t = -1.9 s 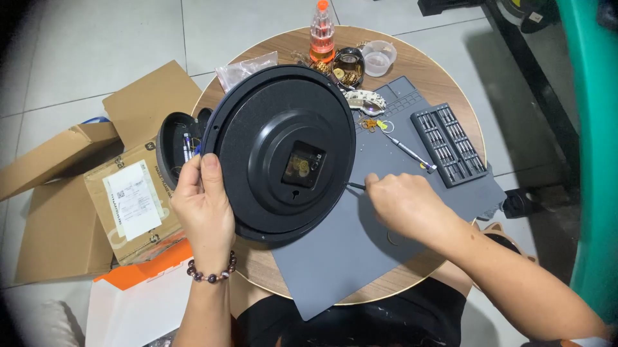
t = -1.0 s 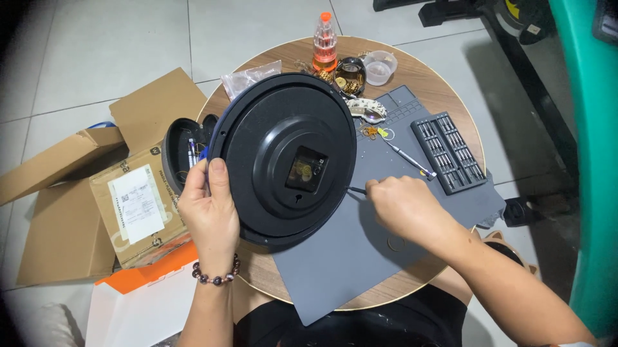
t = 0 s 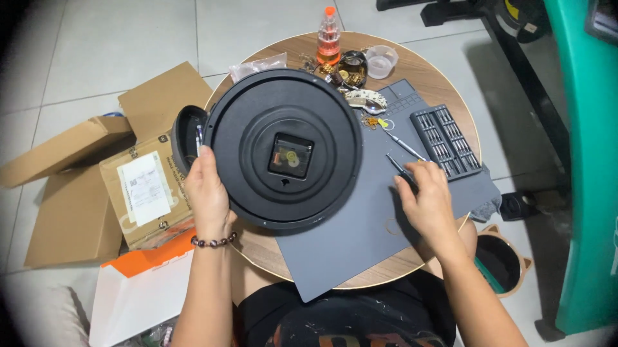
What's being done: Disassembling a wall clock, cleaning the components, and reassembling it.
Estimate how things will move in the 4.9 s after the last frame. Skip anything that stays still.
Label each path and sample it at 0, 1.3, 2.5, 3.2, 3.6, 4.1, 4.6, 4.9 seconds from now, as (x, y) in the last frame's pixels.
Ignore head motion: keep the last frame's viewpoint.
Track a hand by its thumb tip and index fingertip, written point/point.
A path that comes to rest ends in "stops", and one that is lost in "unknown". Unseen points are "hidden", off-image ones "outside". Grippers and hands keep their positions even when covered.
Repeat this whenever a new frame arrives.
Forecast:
blue-rimmed wall clock with black back: (283, 151) (324, 154) (317, 152) (312, 161) (310, 157) (316, 152) (322, 148) (322, 149)
dark gray precision screwdriver: (406, 175) hidden hidden (409, 190) stops
left hand: (199, 153)/(217, 159) (234, 145)/(250, 143) (258, 158)/(249, 146) (251, 158)/(246, 160) (244, 148)/(237, 151) (237, 135)/(238, 144) (245, 131)/(247, 146) (249, 154)/(246, 166)
right hand: (397, 179)/(405, 168) (403, 189)/(400, 174) (376, 158)/(387, 139) (371, 130)/(375, 130) (382, 113)/(381, 125) (393, 117)/(389, 134) (405, 103)/(395, 103) (420, 105)/(390, 105)

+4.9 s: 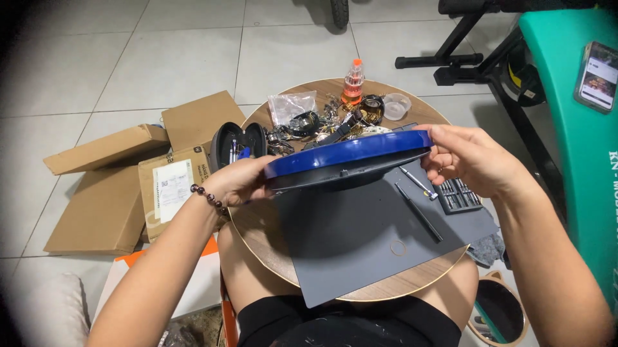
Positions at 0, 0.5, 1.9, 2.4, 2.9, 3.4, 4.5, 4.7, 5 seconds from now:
blue-rimmed wall clock with black back: (348, 162) (340, 166) (333, 153) (334, 151) (324, 150) (322, 151) (340, 145) (338, 144) (328, 142)
dark gray precision screwdriver: (419, 213) (419, 213) (419, 213) (419, 213) (419, 213) (419, 213) (413, 209) (412, 206) (410, 202)
left hand: (284, 161)/(279, 171) (284, 177)/(285, 198) (316, 128)/(316, 122) (319, 136)/(316, 127) (313, 117)/(313, 127) (317, 119)/(317, 118) (320, 114)/(315, 110) (318, 112)/(313, 108) (304, 108)/(301, 106)
right hand: (432, 132)/(408, 133) (408, 144)/(411, 163) (453, 272)/(438, 263) (402, 192)/(392, 186) (342, 132)/(342, 110) (339, 126)/(337, 105) (404, 207)/(413, 198) (392, 190)/(400, 190) (402, 192)/(398, 188)

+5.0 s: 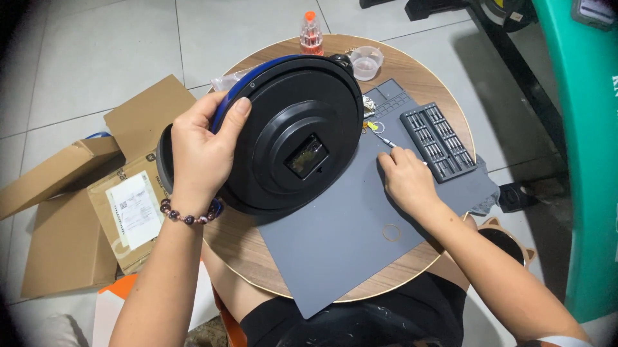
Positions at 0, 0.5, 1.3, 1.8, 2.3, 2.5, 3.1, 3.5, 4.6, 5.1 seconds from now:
blue-rimmed wall clock with black back: (287, 136) (283, 138) (298, 147) (294, 152) (294, 154) (297, 155) (309, 162) (308, 162) (291, 145) (291, 162)
dark gray precision screwdriver: (400, 173) (405, 188) (341, 124) (317, 120) (316, 127) (320, 127) (357, 133) (350, 143) hidden (364, 101)
left hand: (243, 99)/(242, 96) (239, 101)/(235, 98) (278, 113)/(265, 118) (279, 119)/(265, 125) (284, 126)/(288, 104) (296, 115)/(282, 120) (310, 129)/(298, 118) (303, 134)/(303, 105) (205, 181)/(205, 154) (240, 133)/(236, 105)
right hand: (389, 164)/(383, 160) (403, 189)/(412, 192) (407, 131)/(367, 129) (378, 123)/(341, 120) (355, 137)/(343, 131) (348, 139)/(346, 135) (371, 141)/(373, 137) (396, 162)/(391, 163) (365, 125)/(364, 132) (331, 125)/(335, 115)

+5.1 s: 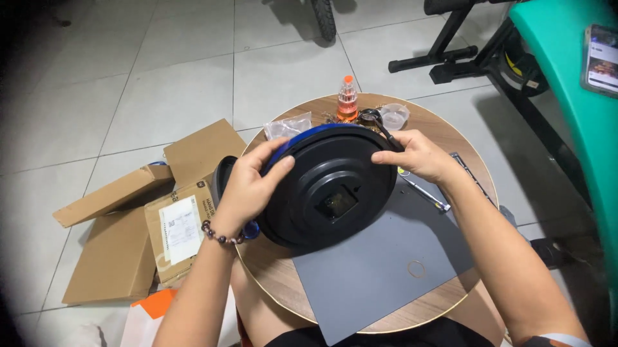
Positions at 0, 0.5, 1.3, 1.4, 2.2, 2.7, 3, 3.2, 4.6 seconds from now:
dark gray precision screwdriver: (390, 141) (414, 186) (403, 188) (404, 188) (413, 193) (408, 197) (408, 156) (348, 139) (360, 123)
left hand: (292, 160)/(291, 139) (287, 157)/(287, 142) (283, 149)/(281, 136) (288, 145)/(287, 131) (296, 137)/(298, 122) (299, 133)/(302, 120) (307, 137)/(311, 126) (319, 134)/(321, 121) (317, 137)/(313, 133)
right hand: (362, 160)/(366, 152) (414, 192)/(408, 190) (404, 195)/(405, 190) (404, 195)/(405, 190) (411, 199)/(412, 201) (409, 203)/(410, 198) (401, 153)/(397, 153) (342, 131)/(336, 132) (371, 137)/(365, 117)

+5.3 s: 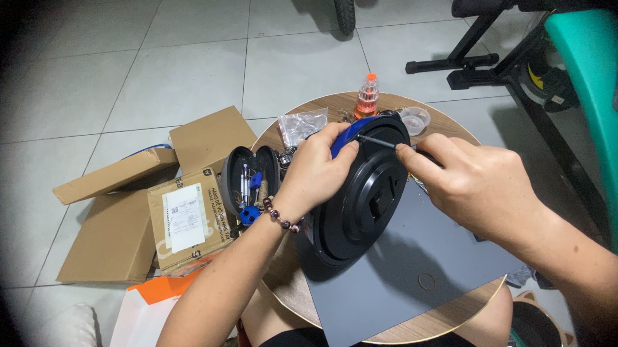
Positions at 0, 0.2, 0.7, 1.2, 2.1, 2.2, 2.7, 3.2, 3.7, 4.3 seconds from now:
blue-rimmed wall clock with black back: (358, 191) (358, 190) (363, 191) (362, 193) (368, 201) (367, 200) (370, 202) (379, 205) stops
dark gray precision screwdriver: (396, 147) (396, 147) (397, 151) (398, 154) (398, 164) (394, 162) (393, 162) (398, 166) (390, 167) (387, 170)
left hand: (354, 144)/(354, 132) (355, 144)/(357, 131) (359, 147)/(359, 137) (357, 150)/(359, 138) (361, 154)/(350, 147) (362, 155)/(351, 149) (356, 153)/(349, 150) (364, 163)/(356, 148) (362, 165)/(354, 148) (356, 169)/(349, 154)
right hand: (438, 157)/(405, 149) (444, 151)/(407, 149) (440, 165)/(408, 149) (442, 161)/(431, 176) (406, 177)/(401, 163) (421, 173)/(418, 171) (401, 179)/(401, 163) (407, 181)/(410, 174) (410, 171)/(402, 178) (408, 174)/(400, 178)

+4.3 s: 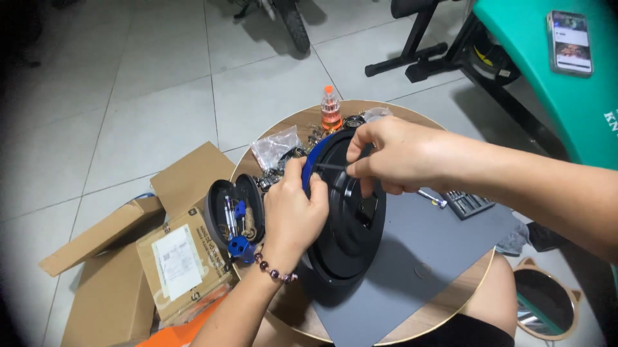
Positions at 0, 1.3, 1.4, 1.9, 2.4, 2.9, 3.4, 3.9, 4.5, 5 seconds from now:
blue-rimmed wall clock with black back: (345, 206) (312, 205) (315, 200) (321, 211) (251, 231) (163, 224) (120, 216) (85, 227) (15, 252) (42, 240)
dark gray precision screwdriver: (350, 170) (401, 205) (403, 207) (414, 219) stops
black-strap wristwatch: hidden hidden hidden hidden (311, 183) (311, 183) (311, 183) (311, 183) (311, 183) (312, 160)
left hand: (314, 176)/(308, 163) (235, 208)/(239, 196) (235, 211)/(238, 198) (246, 227)/(246, 217) (181, 268)/(196, 251) (110, 292)/(140, 255) (77, 289)/(106, 255) (39, 306)/(72, 266) outside/(3, 290) outside/(11, 269)
right hand: (356, 171)/(352, 176) (410, 219)/(405, 211) (404, 214)/(403, 202) (385, 195)/(381, 187) (375, 235)/(368, 219) (399, 190)/(394, 190) (332, 145)/(333, 137) (345, 160)/(340, 149) (271, 219)/(269, 210) (326, 116)/(326, 118)

